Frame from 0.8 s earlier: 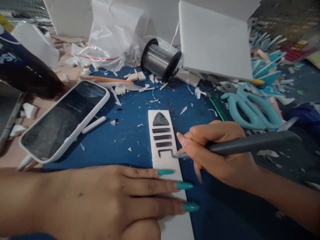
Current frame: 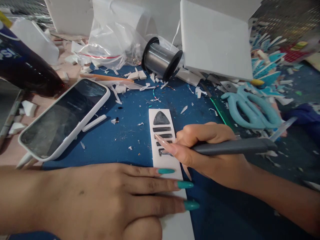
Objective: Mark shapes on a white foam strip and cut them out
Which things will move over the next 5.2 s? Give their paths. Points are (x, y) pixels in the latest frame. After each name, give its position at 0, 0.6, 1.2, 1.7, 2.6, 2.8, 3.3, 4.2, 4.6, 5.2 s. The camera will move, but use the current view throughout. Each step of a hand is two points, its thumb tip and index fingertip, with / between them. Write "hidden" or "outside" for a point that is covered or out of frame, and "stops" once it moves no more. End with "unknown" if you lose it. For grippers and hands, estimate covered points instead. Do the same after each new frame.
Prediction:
grey marker pen: (221, 147) (221, 150) (232, 147) (238, 143) (223, 146) (228, 145) (227, 144) (223, 146) (228, 143) (232, 142)
left hand: outside/(142, 229) outside/(153, 222) (153, 225)/(170, 214) outside/(167, 215) outside/(154, 219) outside/(152, 217) outside/(171, 214) outside/(160, 218) (150, 233)/(160, 217) (153, 235)/(168, 218)
right hand: (164, 144)/(198, 159) (166, 147)/(204, 161) (173, 142)/(213, 164) (179, 139)/(220, 157) (169, 142)/(207, 156) (173, 139)/(211, 151) (170, 139)/(209, 150) (169, 141)/(209, 153) (174, 135)/(215, 150) (178, 134)/(222, 149)

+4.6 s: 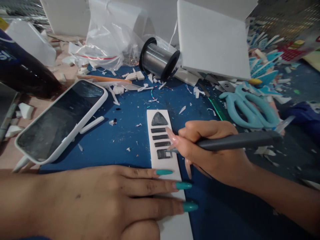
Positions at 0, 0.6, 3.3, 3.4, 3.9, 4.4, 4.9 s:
white foam strip: (167, 175) (167, 175) (181, 181) (177, 171) (178, 164) (177, 180) (177, 178)
grey marker pen: (225, 143) (228, 142) (214, 137) (207, 131) (205, 129) hidden (245, 160)
clear marker cap: hidden hidden (136, 184) (139, 192) (139, 230) (147, 168) (147, 171)
left hand: (148, 235)/(159, 218) (151, 237)/(166, 219) (140, 236)/(139, 193) outside/(140, 196) outside/(137, 226) (140, 200)/(144, 175) (140, 190)/(148, 170)
right hand: (171, 136)/(212, 150) (176, 135)/(219, 149) (221, 128)/(183, 131) (219, 127)/(184, 128) (193, 128)/(200, 119) unknown

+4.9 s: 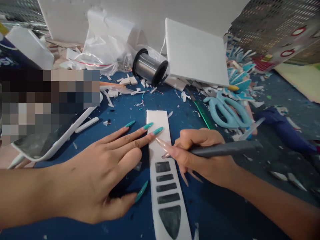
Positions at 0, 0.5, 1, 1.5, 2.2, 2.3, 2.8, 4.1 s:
grey marker pen: (214, 151) (209, 148) (206, 150) (209, 153) (214, 156) (216, 156) (220, 153) (199, 135)
left hand: (131, 183)/(139, 165) (126, 184)/(143, 168) (129, 186)/(139, 167) (129, 184)/(138, 169) (128, 186)/(137, 169) (128, 187)/(137, 170) (128, 185)/(135, 172) (131, 183)/(133, 168)
right hand: (162, 151)/(196, 160) (160, 149)/(194, 158) (159, 152)/(191, 163) (162, 152)/(193, 163) (165, 151)/(198, 164) (165, 151)/(197, 162) (170, 147)/(206, 160) (155, 137)/(193, 147)

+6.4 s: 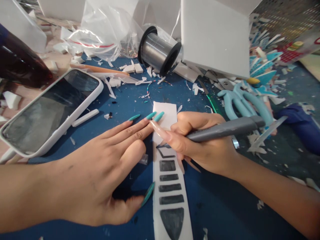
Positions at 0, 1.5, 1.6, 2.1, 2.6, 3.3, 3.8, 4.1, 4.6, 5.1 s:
grey marker pen: (212, 133) (225, 140) (227, 140) (233, 141) (234, 140) (247, 137) (251, 137) (251, 138) (246, 143) (244, 144)
right hand: (158, 133)/(199, 147) (166, 139)/(214, 146) (169, 138)/(217, 147) (174, 135)/(219, 151) (176, 130)/(219, 150) (188, 122)/(216, 154) (189, 121)/(219, 152) (186, 123)/(219, 153) (181, 132)/(213, 160) (181, 136)/(212, 165)

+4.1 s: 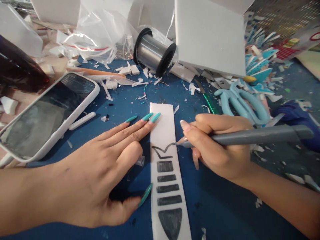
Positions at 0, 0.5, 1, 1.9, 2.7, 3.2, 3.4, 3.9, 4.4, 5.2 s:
grey marker pen: (244, 137) (240, 142) (237, 144) (235, 148) (247, 138) (246, 142) (247, 143) (251, 145) (255, 148) (222, 141)
left hand: (132, 190)/(134, 166) (133, 193)/(134, 168) (133, 190)/(134, 166) (133, 190)/(134, 166) (135, 182)/(134, 165) (135, 185)/(132, 166) (135, 184)/(133, 167) (133, 188)/(132, 166) (133, 190)/(134, 167) (135, 186)/(136, 165)
right hand: (182, 124)/(214, 152) (176, 132)/(208, 160) (177, 136)/(207, 165) (174, 135)/(208, 160) (187, 122)/(209, 154) (185, 124)/(212, 156) (182, 126)/(216, 155) (185, 126)/(216, 157) (183, 128)/(208, 160) (164, 137)/(203, 156)

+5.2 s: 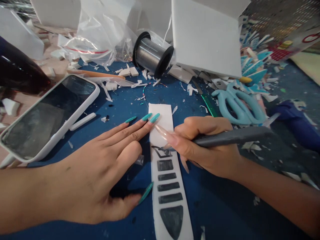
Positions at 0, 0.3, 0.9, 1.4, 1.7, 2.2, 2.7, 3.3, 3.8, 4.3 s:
grey marker pen: (218, 139) (213, 137) (208, 133) (210, 131) (211, 129) (213, 130) (207, 132) (218, 130) (203, 132) (202, 132)
right hand: (163, 136)/(200, 154) (162, 136)/(203, 149) (161, 137)/(198, 150) (164, 134)/(200, 149) (162, 135)/(200, 149) (164, 135)/(200, 149) (160, 134)/(196, 148) (168, 138)/(207, 149) (155, 135)/(189, 153) (157, 135)/(192, 147)

